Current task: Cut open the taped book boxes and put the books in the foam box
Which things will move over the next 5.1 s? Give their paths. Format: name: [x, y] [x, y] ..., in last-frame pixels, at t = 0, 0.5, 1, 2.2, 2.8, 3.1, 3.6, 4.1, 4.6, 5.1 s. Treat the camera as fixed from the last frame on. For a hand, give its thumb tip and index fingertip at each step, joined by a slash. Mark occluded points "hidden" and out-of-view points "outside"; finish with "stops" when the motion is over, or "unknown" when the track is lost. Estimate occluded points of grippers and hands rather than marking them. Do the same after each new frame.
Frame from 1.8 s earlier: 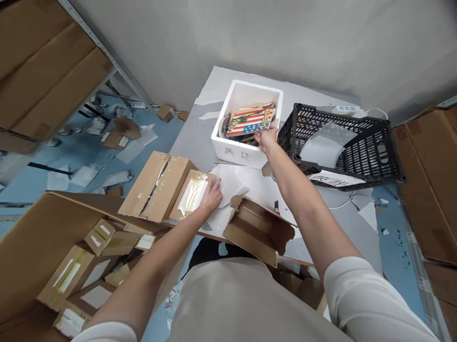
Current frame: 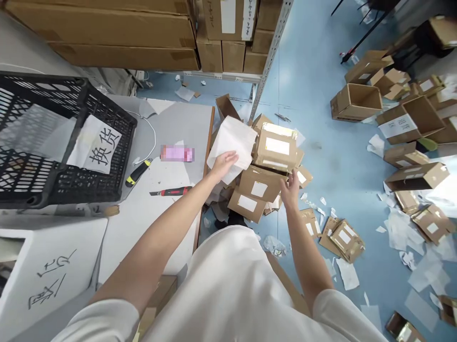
empty cardboard box: [276, 148] [215, 147] stops
white wrapping sheet: [232, 145] [208, 162] hidden hidden hidden hidden hidden hidden hidden hidden
small taped cardboard box with white labels: [159, 299] [159, 299] [159, 299] [155, 235] [157, 235] [153, 234] [154, 231] [156, 230] [161, 232] [154, 232]
left hand: [240, 155]/[238, 151] [167, 220]/[167, 216] outside/[156, 339] [126, 285]/[113, 289] [145, 280]/[129, 286] [129, 290]/[125, 287] [126, 278]/[126, 275] [139, 287]/[131, 282] [125, 292]/[138, 285] [107, 297]/[129, 283]
right hand: [280, 179]/[292, 168] [228, 180]/[223, 175] [96, 307]/[81, 305] [145, 231]/[152, 220] [164, 229]/[152, 220] [153, 227]/[149, 222] [138, 224]/[142, 219] [154, 215]/[153, 210] [138, 226]/[147, 220] [125, 223]/[141, 220]

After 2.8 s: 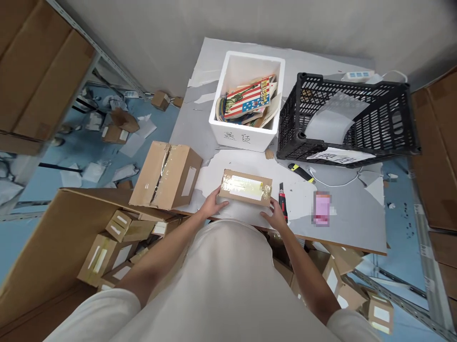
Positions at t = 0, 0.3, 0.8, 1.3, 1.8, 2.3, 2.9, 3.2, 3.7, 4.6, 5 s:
left hand: [228, 204]/[224, 188] [224, 194]/[224, 186] [230, 186]/[230, 182] [220, 192]/[223, 183] [224, 192]/[223, 194] [224, 179]/[225, 186] [224, 193]/[226, 188] [226, 182]/[227, 188] [221, 198]/[222, 190] [229, 193]/[223, 193] [228, 194]/[220, 184]
right hand: [261, 213]/[267, 199] [265, 206]/[267, 198] [269, 194]/[268, 190] [272, 202]/[272, 195] [271, 199]/[269, 198] [273, 188]/[269, 191] [267, 201]/[267, 195] [270, 192]/[267, 196] [268, 208]/[270, 197] [267, 195]/[265, 200] [276, 202]/[282, 199]

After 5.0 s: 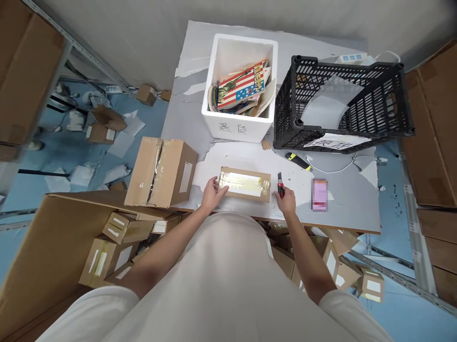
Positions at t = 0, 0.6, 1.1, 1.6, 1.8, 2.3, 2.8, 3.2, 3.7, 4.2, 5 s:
small taped cardboard box with white labels: [245, 184] [244, 184] [244, 184] [244, 185] [244, 185] [244, 185] [245, 184] [245, 187] [247, 173] [245, 181] [243, 178]
red and black utility knife: [281, 186] [257, 179] [227, 184] [235, 186] [252, 186] [287, 196] [281, 198] [279, 202] [281, 200] [261, 180] [268, 197]
left hand: [227, 187]/[217, 177] [228, 198]/[237, 193] [227, 198]/[236, 194] [227, 199]/[236, 194] [226, 198]/[236, 194] [236, 202]/[238, 193] [242, 200]/[242, 171] [241, 200]/[242, 173] [249, 188]/[235, 165] [231, 195]/[231, 183] [231, 162]/[231, 159]
right hand: [276, 192]/[280, 188] [269, 188]/[262, 172] [250, 190]/[232, 183] [256, 193]/[239, 185] [273, 195]/[255, 187] [297, 209]/[294, 195] [283, 207]/[282, 195] [280, 216]/[276, 203] [281, 205]/[278, 201] [264, 179]/[263, 178] [270, 195]/[269, 194]

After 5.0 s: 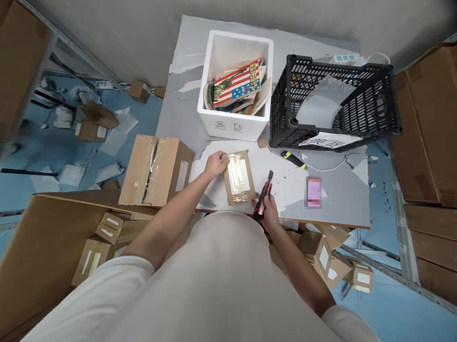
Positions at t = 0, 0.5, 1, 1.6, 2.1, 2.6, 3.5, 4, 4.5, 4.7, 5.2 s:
small taped cardboard box with white labels: [239, 177] [238, 176] [239, 176] [240, 178] [240, 174] [238, 177] [240, 186] [241, 187] [239, 183] stops
red and black utility knife: [264, 195] [273, 170] [273, 190] [274, 196] [271, 217] [269, 185] [271, 196] [277, 187] [268, 180] [247, 185] [234, 184]
left hand: [227, 161]/[227, 157] [218, 182]/[212, 178] [237, 193]/[233, 163] [235, 192]/[234, 164] [236, 191]/[234, 162] [223, 192]/[217, 179] [213, 199]/[216, 188] [217, 186]/[218, 186] [226, 199]/[232, 195] stops
right hand: [266, 193]/[265, 192] [274, 170]/[272, 167] [274, 194]/[275, 182] [276, 201]/[273, 189] [279, 222]/[275, 209] [266, 190]/[267, 186] [265, 201]/[267, 195] [269, 193]/[271, 189] [265, 188]/[267, 184] [251, 192]/[246, 180] [242, 187]/[225, 179]

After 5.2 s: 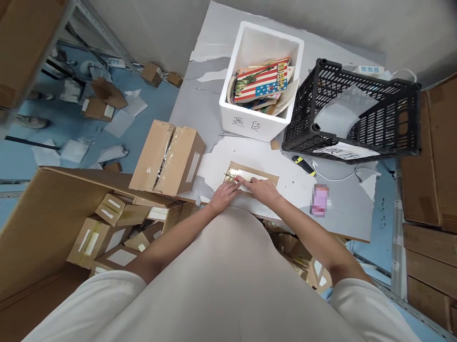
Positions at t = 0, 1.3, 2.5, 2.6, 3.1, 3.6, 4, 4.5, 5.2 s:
red and black utility knife: [246, 182] [288, 209] [286, 205] [286, 204] [283, 218] [272, 185] [274, 183] [271, 205] [286, 181]
left hand: [236, 193]/[242, 192] [249, 201]/[260, 173] [250, 200]/[259, 171] [251, 199]/[259, 170] [252, 197]/[258, 168] [249, 184]/[241, 166] [240, 188]/[239, 172] [252, 162]/[251, 152] [242, 188]/[246, 164]
right hand: [254, 187]/[238, 176] [289, 216]/[290, 203] [286, 211]/[288, 198] [286, 212]/[286, 199] [285, 224]/[284, 210] [272, 186]/[271, 183] [272, 185]/[271, 181] [272, 205]/[270, 204] [284, 183]/[283, 179]

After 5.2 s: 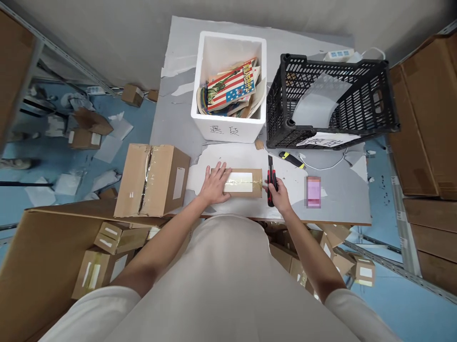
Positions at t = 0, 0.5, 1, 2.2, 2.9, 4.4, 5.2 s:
red and black utility knife: [271, 181] [273, 195] [276, 201] [274, 189] [267, 198] [267, 198] hidden
left hand: [229, 195]/[229, 171] [236, 198]/[232, 169] [237, 197]/[232, 171] [231, 205]/[234, 191] [228, 210]/[233, 195] [228, 192]/[228, 191] [220, 200]/[208, 168]
right hand: [270, 184]/[269, 179] [272, 199]/[274, 186] [274, 203]/[272, 189] [272, 198]/[275, 187] [247, 166]/[253, 163] [242, 189]/[240, 190] [252, 190]/[250, 178]

